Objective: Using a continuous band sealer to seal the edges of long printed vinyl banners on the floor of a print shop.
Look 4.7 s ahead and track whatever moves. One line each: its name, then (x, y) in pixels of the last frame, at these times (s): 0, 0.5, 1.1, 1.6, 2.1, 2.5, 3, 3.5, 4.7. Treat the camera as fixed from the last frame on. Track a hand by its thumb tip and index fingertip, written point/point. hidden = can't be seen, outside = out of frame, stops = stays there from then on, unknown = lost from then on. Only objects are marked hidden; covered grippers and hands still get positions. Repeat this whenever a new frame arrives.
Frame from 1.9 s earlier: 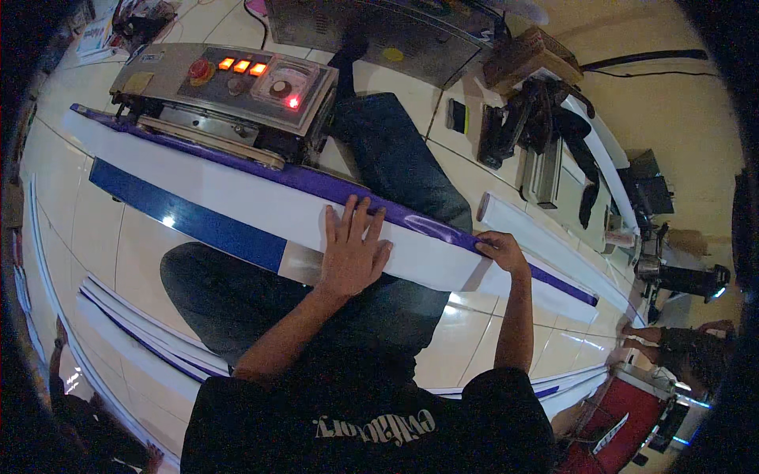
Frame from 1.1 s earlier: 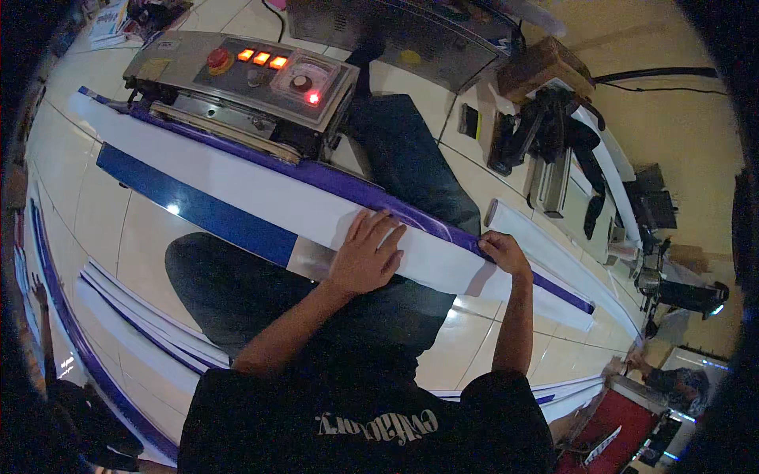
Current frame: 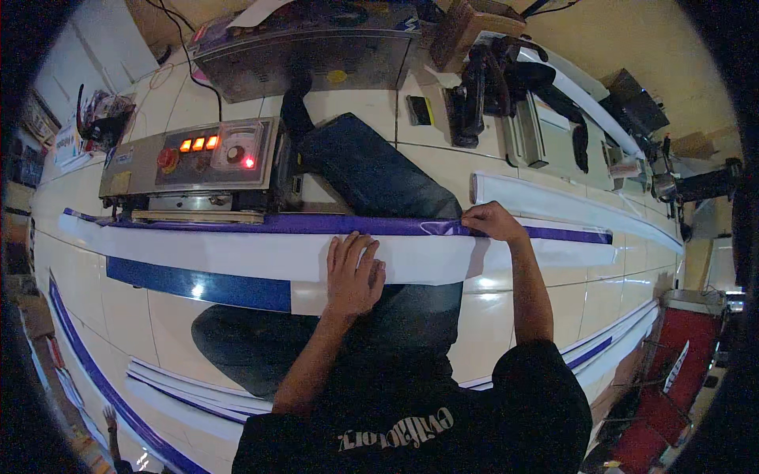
purple and white printed vinyl banner: (314, 248) (311, 246) (310, 247) (308, 247) (307, 248) (306, 247) (304, 247) (301, 246) (294, 246)
left hand: (380, 265)/(374, 243) (381, 265)/(374, 243) (380, 264)/(374, 243) (381, 265)/(374, 243) (380, 265)/(373, 242) (381, 264)/(373, 241) (380, 263)/(372, 240) (379, 259)/(366, 231) (377, 259)/(362, 230)

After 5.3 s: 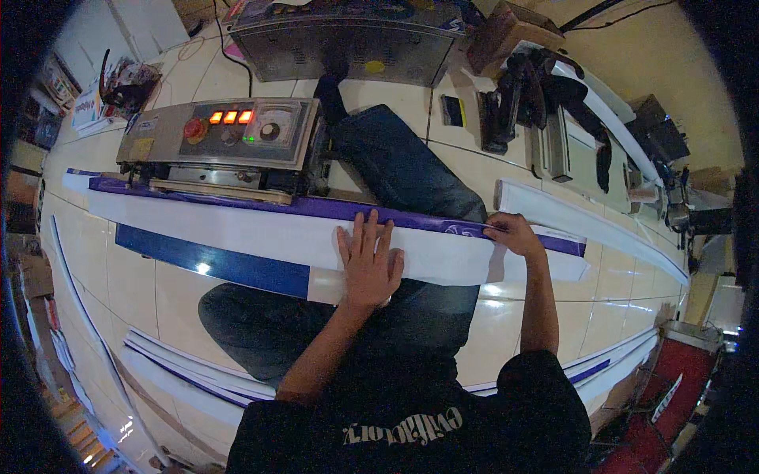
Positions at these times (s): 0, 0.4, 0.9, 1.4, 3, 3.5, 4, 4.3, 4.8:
purple and white printed vinyl banner: (311, 232) (309, 231) (305, 230) (300, 229) (287, 227) (282, 226) (276, 226) (271, 224) (266, 225)

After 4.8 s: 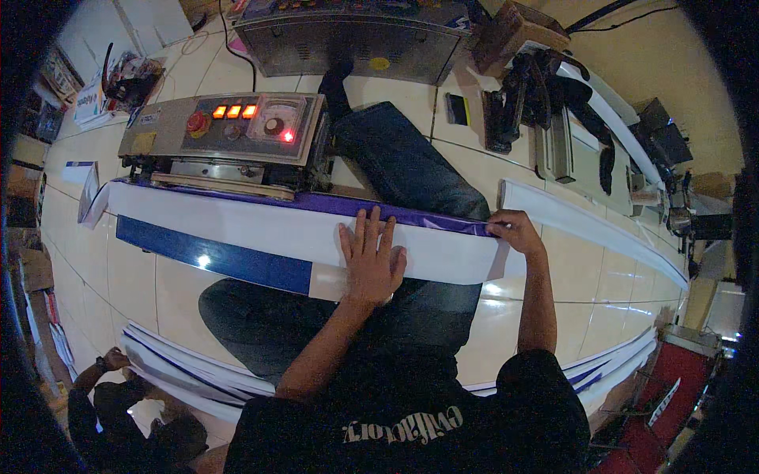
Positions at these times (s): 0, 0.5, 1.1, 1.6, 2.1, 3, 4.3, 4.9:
purple and white printed vinyl banner: (268, 220) (263, 220) (257, 220) (247, 219) (228, 215) (215, 212) (182, 208) (172, 211)
right hand: (488, 231)/(489, 225) (508, 240)/(514, 230) (536, 239)/(539, 226) (528, 237)/(525, 233) (520, 230)/(516, 229) (496, 220)/(494, 225) (463, 206)/(465, 207) (434, 208)/(436, 208)

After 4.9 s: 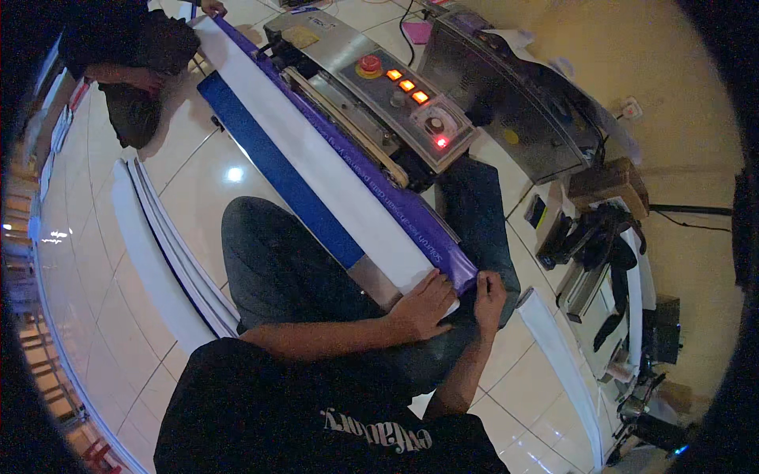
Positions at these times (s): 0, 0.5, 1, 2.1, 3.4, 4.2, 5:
purple and white printed vinyl banner: (275, 109) (285, 95) (285, 90) (261, 110) (244, 81) (242, 80) (234, 76)
small black-handled tool: hidden hidden (465, 260) (453, 229) (437, 218) stops
left hand: (449, 328)/(452, 291) (429, 308)/(436, 277) (422, 291)/(425, 261) (392, 269)/(399, 239) (354, 221)/(350, 201) (337, 208)/(343, 182) (319, 166)/(316, 160)
right hand: (481, 273)/(480, 274) (470, 259)/(468, 262) (455, 249)/(456, 249) (439, 220)/(452, 224) (426, 213)/(438, 225) (427, 212)/(439, 222) (426, 214)/(441, 217)

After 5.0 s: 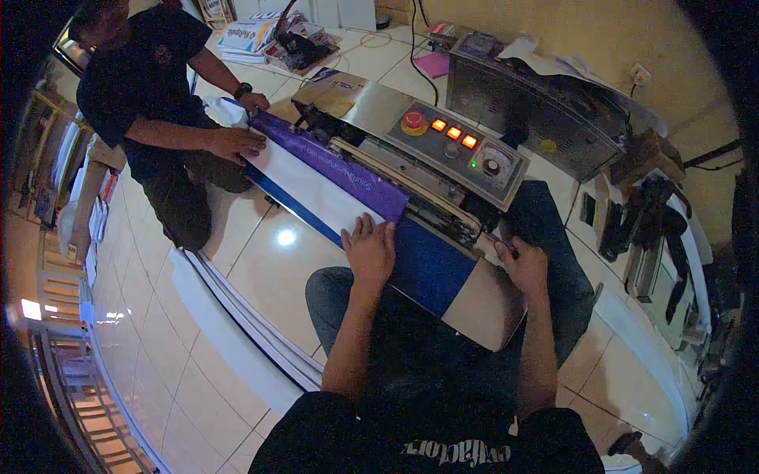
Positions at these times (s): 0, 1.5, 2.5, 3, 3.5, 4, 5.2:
purple and white printed vinyl banner: (291, 162) (289, 145) (261, 132) (277, 125) (331, 114) (331, 114) hidden
folded white vinyl banner with purple inside: (648, 350) (648, 350) (648, 350) (648, 350) (652, 359) (643, 382) (642, 389)
left hand: (390, 227)/(384, 221) (352, 201)/(317, 183) (276, 184)/(280, 173) (294, 180)/(284, 163) (289, 233)/(280, 212) (478, 359)/(485, 357) (573, 335)/(577, 319)
right hand: (497, 247)/(510, 245) (501, 247)/(513, 249) (509, 262)/(519, 244) (505, 459)/(511, 469) (597, 311)/(612, 291) (550, 324)/(567, 300) (594, 334)/(602, 338)

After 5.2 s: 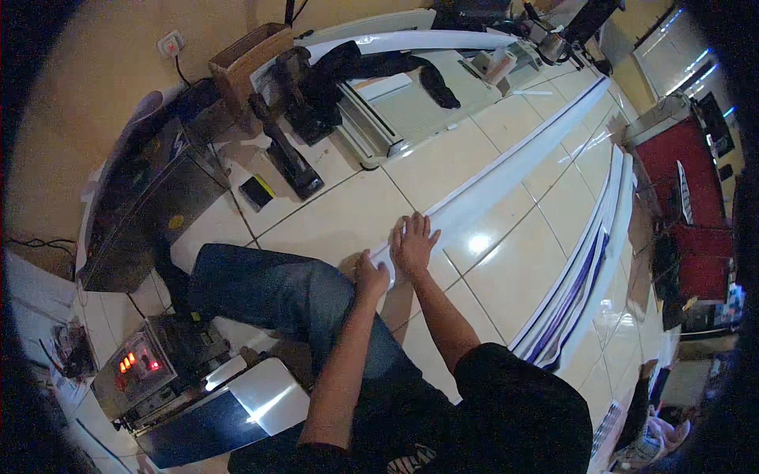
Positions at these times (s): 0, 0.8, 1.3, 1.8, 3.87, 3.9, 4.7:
folded white vinyl banner with purple inside: (510, 169) (495, 174) (496, 177) (499, 179) (504, 195) (495, 190) (494, 191)
left hand: (381, 263)/(367, 248) (385, 253)/(345, 232) (386, 255)/(342, 230) (392, 261)/(346, 230) (374, 284)/(367, 279) (370, 287)/(363, 280) (370, 265)/(366, 263)
right hand: (396, 231)/(409, 217) (394, 264)/(403, 250) (389, 261)/(389, 238) (406, 287)/(407, 266) (450, 222)/(471, 213) (450, 222)/(471, 213) (391, 283)/(400, 258)

